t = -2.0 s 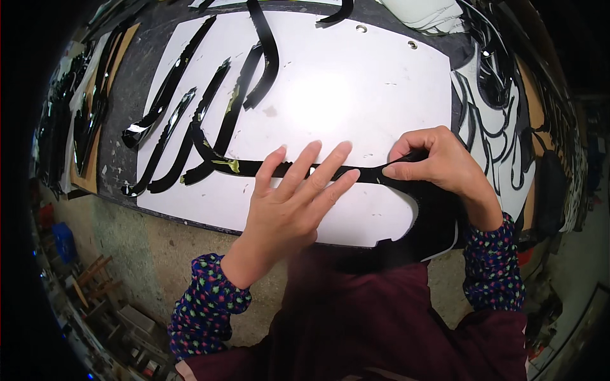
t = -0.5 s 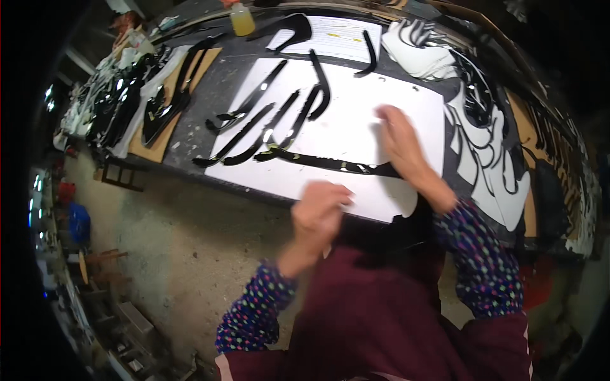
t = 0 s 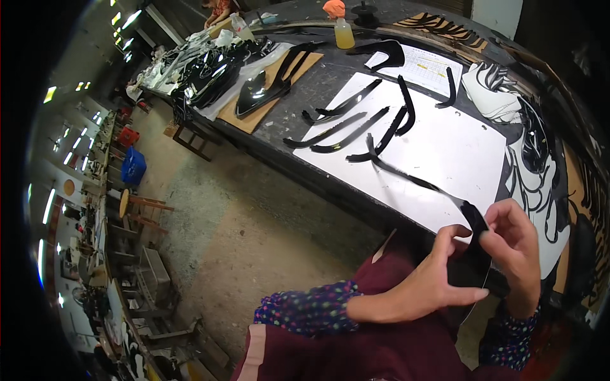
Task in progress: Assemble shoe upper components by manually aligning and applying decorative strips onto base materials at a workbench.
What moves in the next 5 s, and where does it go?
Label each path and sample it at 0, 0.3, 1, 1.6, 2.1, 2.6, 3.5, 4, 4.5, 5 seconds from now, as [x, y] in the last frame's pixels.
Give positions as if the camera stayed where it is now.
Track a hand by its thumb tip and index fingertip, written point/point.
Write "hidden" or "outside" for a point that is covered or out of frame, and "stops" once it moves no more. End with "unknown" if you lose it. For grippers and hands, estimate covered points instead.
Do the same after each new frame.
glossy black curved strip: [402, 174] [339, 106] [287, 60] [305, 61] stops
black shoe upper with white backing: [475, 238] [371, 183] [249, 95] [260, 94] stops
glossy black curved strip: [409, 105] [409, 105] [409, 105] [409, 105] [406, 103] [421, 105] [406, 174] [399, 173] stops
black shoe upper with white backing: [543, 219] [543, 219] [543, 219] [543, 219] [543, 219] [543, 219] [536, 252] [494, 230] [492, 224] [490, 223]
left hand: [481, 293]/[463, 225] [328, 180]/[399, 132] [262, 101]/[268, 85] [305, 94]/[317, 78] [406, 117]/[399, 113] [403, 115]/[415, 105] [423, 188]/[438, 175] [422, 198]/[434, 187] [427, 202]/[439, 192] [427, 203]/[440, 193]
right hand: [483, 229]/[485, 219] [484, 181]/[483, 185] [471, 204]/[472, 207] [463, 204]/[465, 205] [459, 198]/[461, 197] [505, 214]/[508, 210] [553, 203]/[546, 199] [479, 199]/[480, 192] [471, 198]/[473, 201] [469, 199]/[470, 201]

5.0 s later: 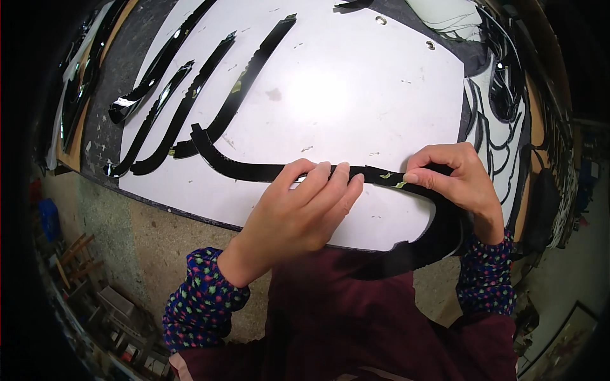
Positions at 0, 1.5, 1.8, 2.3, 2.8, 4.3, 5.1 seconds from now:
glossy black curved strip: [267, 172] [271, 173] [271, 173] [269, 173] [269, 172] [266, 178] [281, 180]
black shoe upper with white backing: [446, 224] [446, 224] [445, 225] [448, 224] [443, 229] [439, 235] [436, 234]
left hand: [336, 198]/[357, 177] [337, 196]/[360, 178] [339, 194]/[367, 175] [338, 194]/[367, 177] [337, 193]/[367, 174] [328, 191]/[350, 171] [321, 194]/[362, 166]
right hand: [408, 176]/[409, 175] [403, 171]/[406, 172] [402, 172]/[405, 173] [403, 172]/[404, 171] [400, 177]/[381, 156] [401, 182]/[369, 163] [407, 188]/[396, 173]

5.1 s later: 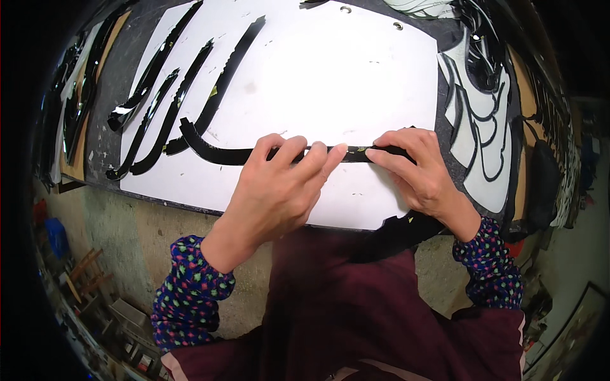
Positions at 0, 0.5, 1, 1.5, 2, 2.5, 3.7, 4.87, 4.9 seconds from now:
glossy black curved strip: [248, 157] [242, 155] [233, 157] [244, 157] [259, 160] hidden [93, 55] stops
black shoe upper with white backing: [424, 211] [427, 203] [427, 203] [427, 203] [428, 224] hidden [72, 126] stops
glossy black curved strip: [217, 91] [217, 91] [217, 91] [217, 91] [217, 91] [217, 91] [217, 91] [236, 168] [235, 166]
black shoe upper with white backing: [486, 167] [486, 167] [486, 167] [486, 167] [486, 167] [486, 167] [493, 163] [439, 202] [439, 204]
left hand: [303, 179]/[340, 148] [279, 177]/[306, 149] [282, 180]/[305, 154] [278, 166]/[295, 145] [430, 265]/[403, 204] unknown
right hand: [390, 168]/[375, 152] [389, 129]/[376, 108] [314, 99]/[295, 70] [400, 109]/[403, 86] [426, 201]/[437, 190] [449, 173]/[446, 166] [459, 187]/[484, 164] [395, 151]/[401, 131] [395, 153]/[402, 134]

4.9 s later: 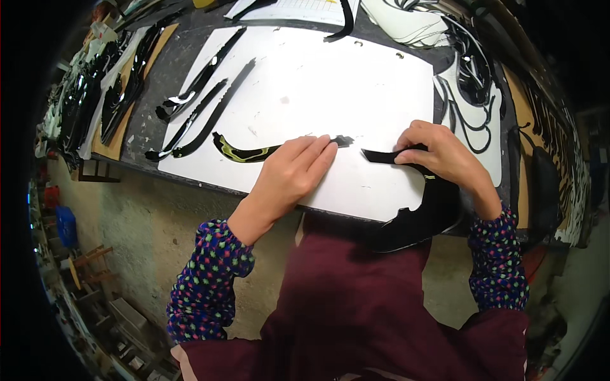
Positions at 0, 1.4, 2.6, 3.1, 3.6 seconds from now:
left hand: [314, 162]/[329, 142] [317, 187]/[335, 168] stops
right hand: [400, 160]/[406, 146] [389, 167]/[386, 164] unknown

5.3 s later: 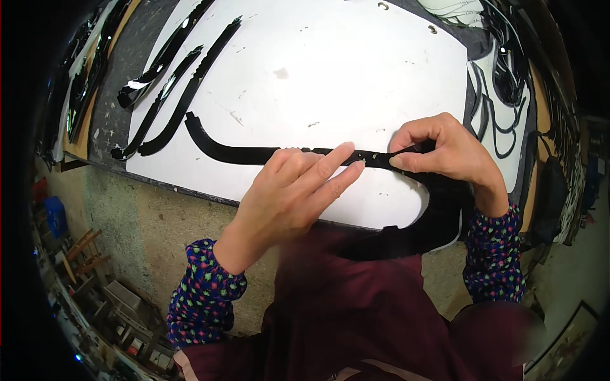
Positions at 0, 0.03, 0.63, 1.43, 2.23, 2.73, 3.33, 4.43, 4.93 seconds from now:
glossy black curved strip: [257, 156] [258, 157] [259, 156] [255, 150] [255, 147] [253, 147] [257, 144] [256, 147] [269, 144]
black shoe upper with white backing: [444, 205] [444, 205] [435, 222] [431, 224] [429, 222] [430, 221] [431, 216] [440, 209] [427, 216]
left hand: [326, 181]/[356, 164] [326, 181]/[356, 164] [324, 187]/[346, 164] [319, 182]/[342, 162] [318, 181]/[344, 162] [317, 180]/[340, 162] [316, 177]/[341, 157] [290, 150]/[306, 138] [316, 168]/[355, 151]
right hand: [395, 163]/[394, 161] [396, 163]/[394, 161] [381, 158]/[373, 141] [384, 161]/[370, 147] [385, 162]/[360, 146] [386, 158]/[364, 145] [391, 127]/[380, 112] [404, 100]/[398, 72] [432, 174]/[445, 153]

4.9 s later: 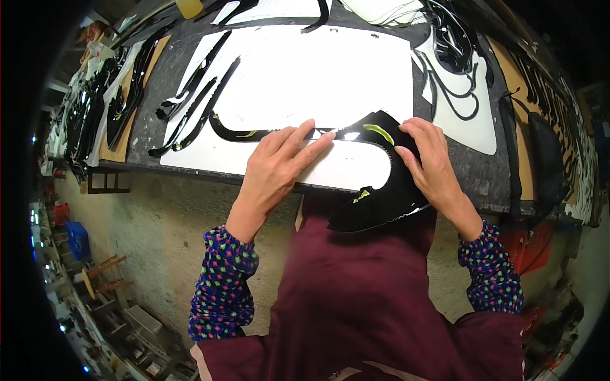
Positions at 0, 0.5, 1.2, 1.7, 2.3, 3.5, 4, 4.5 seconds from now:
glossy black curved strip: [264, 135] [259, 137] [257, 136] [254, 143] [259, 144] [255, 167] stops
black shoe upper with white backing: [400, 181] [400, 180] [399, 174] [389, 182] [389, 182] [384, 224] [368, 226] [360, 228]
left hand: [301, 152]/[327, 134] [299, 154]/[324, 138] [299, 147]/[323, 127] [261, 160]/[277, 132] [264, 163]/[276, 138] [302, 239]/[298, 176] [295, 234]/[288, 179] [300, 216]/[281, 180]
right hand: [402, 149]/[405, 126] [402, 153]/[404, 131] [411, 163]/[425, 141] [352, 102]/[347, 76] [292, 97]/[286, 80] [383, 235]/[374, 212] [369, 242]/[361, 218] [358, 246]/[351, 224]

